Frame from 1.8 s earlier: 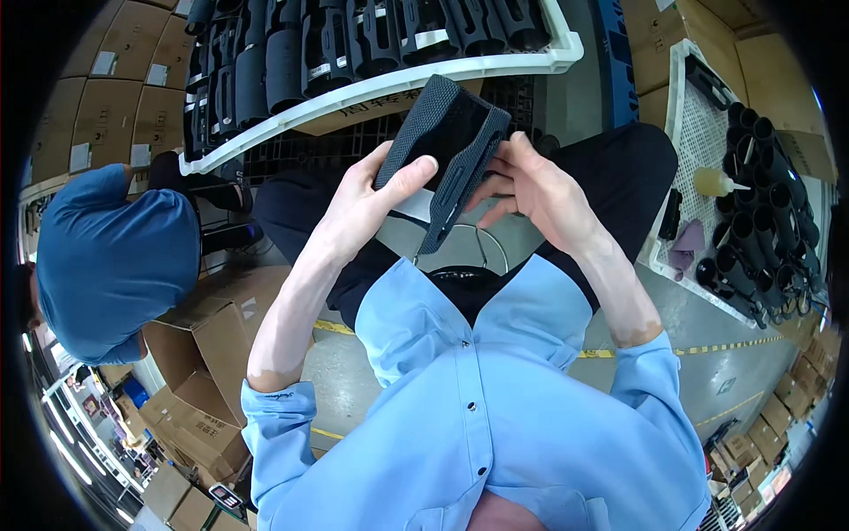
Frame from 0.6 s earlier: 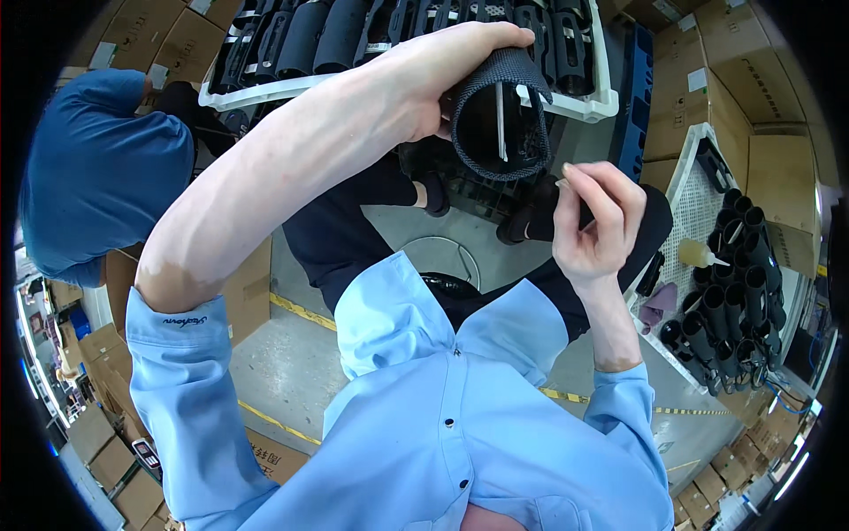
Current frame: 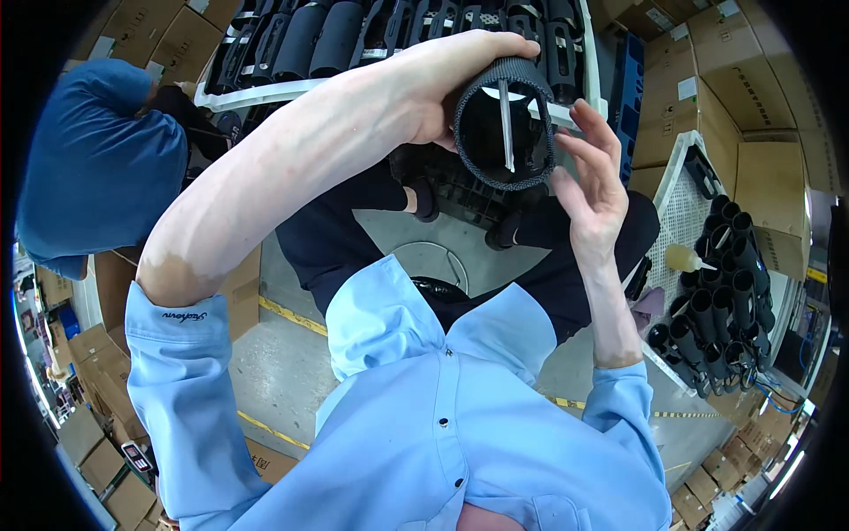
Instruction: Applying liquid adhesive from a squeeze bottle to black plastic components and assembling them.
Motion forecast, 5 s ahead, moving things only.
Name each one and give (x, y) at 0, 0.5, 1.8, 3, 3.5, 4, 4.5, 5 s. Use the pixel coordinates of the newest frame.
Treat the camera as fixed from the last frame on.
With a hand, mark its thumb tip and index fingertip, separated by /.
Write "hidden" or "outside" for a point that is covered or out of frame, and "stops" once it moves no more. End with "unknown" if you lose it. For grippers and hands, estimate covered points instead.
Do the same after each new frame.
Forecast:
black fabric-covered cylindrical shell: (505, 122) (518, 131) (484, 112) (431, 124) (418, 124) (405, 132) (394, 139) (382, 139)
left hand: (528, 44)/(512, 81) (559, 56)/(526, 91) (493, 60)/(510, 93) (412, 123)/(440, 89) (395, 120)/(429, 90) (379, 125)/(420, 96) (364, 127)/(414, 114) (306, 126)/(373, 100)
right hand: (552, 174)/(557, 138) (552, 182)/(559, 150) (521, 183)/(518, 169) (482, 150)/(469, 147) (476, 147)/(464, 149) (456, 163)/(450, 171) (454, 158)/(462, 120) (446, 155)/(451, 124)

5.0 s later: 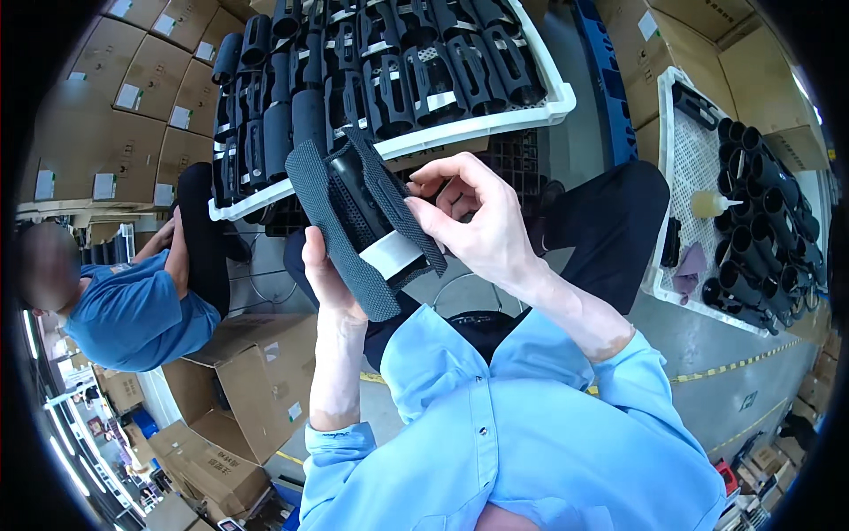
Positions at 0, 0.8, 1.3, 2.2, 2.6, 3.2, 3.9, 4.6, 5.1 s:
black fabric-covered cylindrical shell: (363, 220) (414, 141) (390, 109) (421, 122) (426, 110) (433, 105) (412, 93) (429, 82) (435, 107)
squeeze bottle of yellow glue: (708, 203) (708, 203) (708, 203) (708, 203) (708, 203) (708, 203) (708, 203) (708, 205) (728, 184)
left hand: (300, 231)/(347, 188) (398, 133)/(416, 97) (361, 32)/(396, 57) (401, 40)/(442, 67) (389, 25)/(439, 57) (403, 9)/(454, 45) (391, 34)/(411, 36) (403, 37)/(419, 23) (421, 41)/(436, 48)
right hand: (421, 215)/(416, 185) (451, 127)/(426, 154) (442, 90)/(426, 90) (438, 85)/(431, 95) (449, 70)/(426, 80) (458, 67)/(430, 71) (635, 182)/(612, 167) (717, 217)/(694, 201) (730, 194)/(712, 178)

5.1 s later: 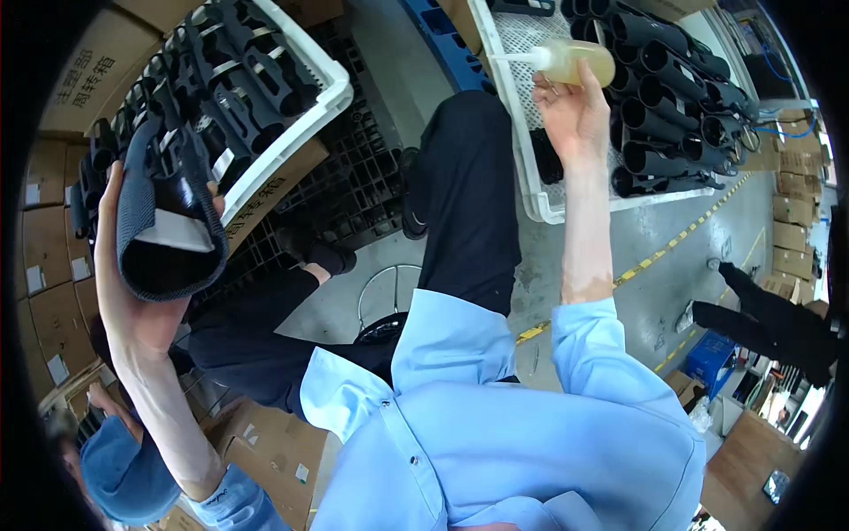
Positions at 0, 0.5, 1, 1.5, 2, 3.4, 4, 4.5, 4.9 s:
black fabric-covered cylindrical shell: (170, 215) (176, 244) (185, 249) (192, 255) (191, 259) hidden hidden hidden hidden
squeeze bottle of yellow glue: (573, 62) (450, 71) (401, 101) (382, 112) (362, 110) (349, 75) (352, 77) (353, 69) (355, 78)
left hand: (112, 190)/(153, 154) (104, 209)/(164, 183) (97, 209)/(181, 172) (99, 208)/(190, 170) (102, 207)/(193, 174) unknown
right hand: (588, 72)/(561, 65) (442, 93)/(427, 58) (371, 129)/(384, 75) (336, 166)/(375, 71) (306, 172)/(350, 58) (273, 113)/(299, 53) (278, 109)/(300, 57) (282, 104)/(309, 50) (285, 110)/(310, 57)

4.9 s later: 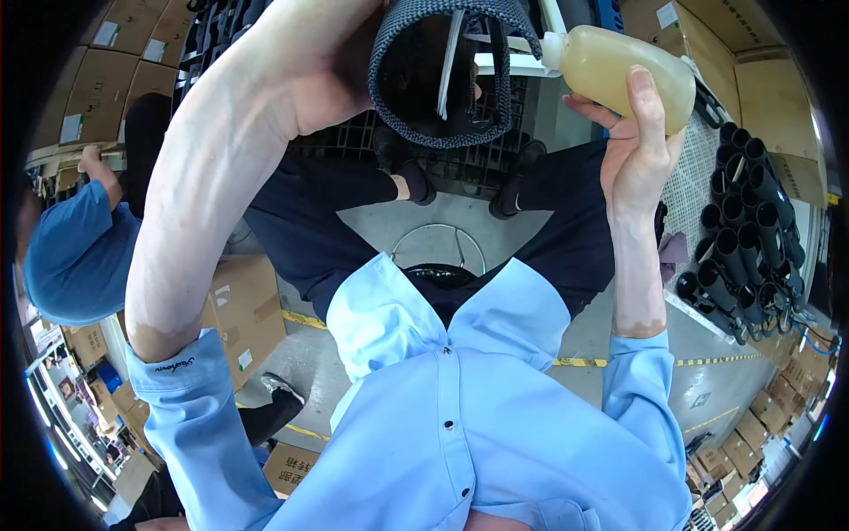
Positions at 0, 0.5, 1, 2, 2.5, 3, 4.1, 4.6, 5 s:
black fabric-covered cylindrical shell: hidden hidden hidden hidden (452, 58) (462, 65) (464, 60) (465, 57) (476, 45)
squeeze bottle of yellow glue: (624, 76) (629, 84) (634, 82) (631, 109) (630, 101) (629, 124) (632, 96) (637, 70) (644, 73)
right hand: (641, 69)/(638, 44) (647, 89)/(639, 56) (648, 80)/(639, 48) (653, 114)/(638, 78) (653, 108)/(639, 73) (654, 128)/(632, 90) (652, 103)/(640, 70) (655, 65)/(646, 45) (659, 77)/(651, 51)

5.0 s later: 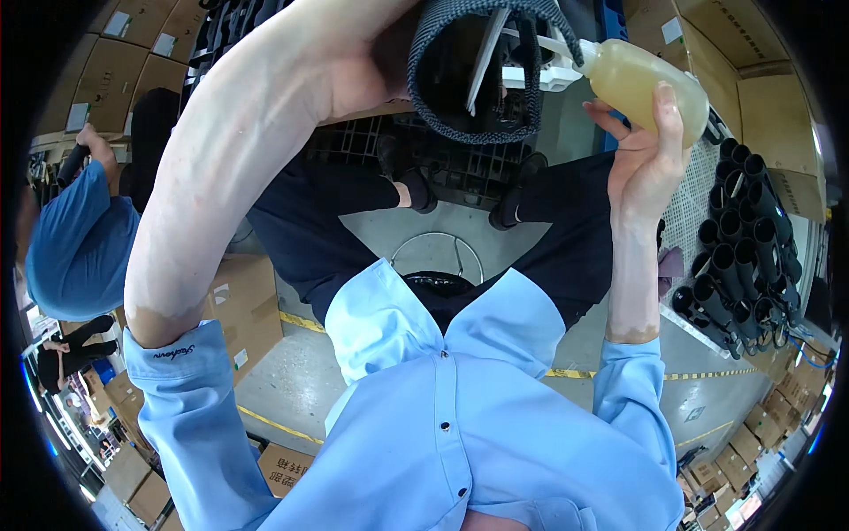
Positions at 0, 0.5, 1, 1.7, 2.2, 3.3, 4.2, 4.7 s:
squeeze bottle of yellow glue: (645, 90) (641, 92) (648, 94) (646, 101) (648, 109) (653, 136) (650, 152) (648, 155)
left hand: outside/(490, 31) outside/(462, 15) outside/(461, 20) outside/(504, 21) outside/(514, 27) outside/(527, 30) outside/(537, 37) outside/(534, 36)
right hand: (659, 95)/(653, 68) (661, 97)/(660, 73) (668, 103)/(668, 77) (665, 108)/(662, 84) (668, 116)/(659, 91) (677, 149)/(666, 109) (679, 163)/(667, 121) (673, 164)/(666, 119)

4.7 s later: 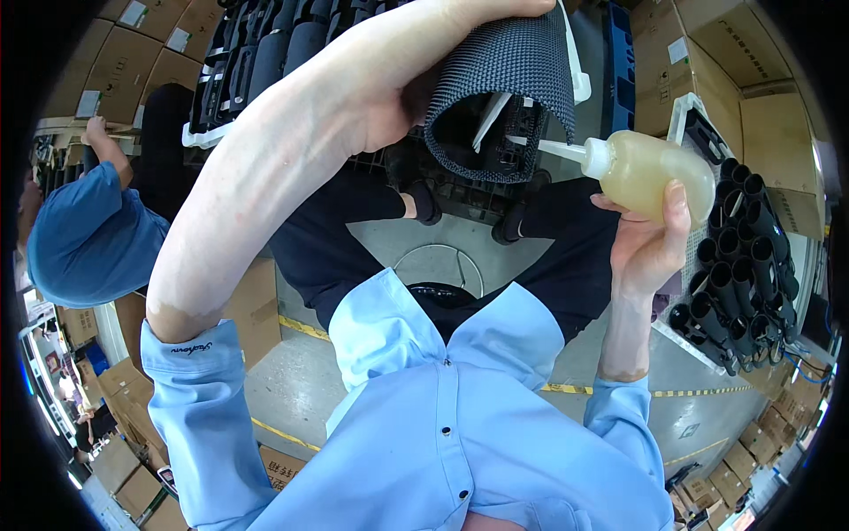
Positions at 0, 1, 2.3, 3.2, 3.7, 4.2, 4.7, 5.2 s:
black fabric-covered cylindrical shell: (499, 96) (456, 18) (464, 31) (464, 58) (437, 64) (448, 69) (361, 33) outside
squeeze bottle of yellow glue: (650, 177) (606, 221) (611, 217) (650, 170) (657, 170) (642, 155) (663, 160) (680, 181)
left hand: outside/(549, 60) outside outside/(480, 4) outside/(481, 18) outside/(460, 26) outside/(478, 27) outside/(384, 11) outside
right hand: (673, 186)/(669, 143) (648, 207)/(583, 171) (653, 207)/(587, 167) (683, 179)/(646, 141) (692, 192)/(667, 152) (661, 167)/(666, 130) (691, 169)/(656, 128) (700, 191)/(675, 151)

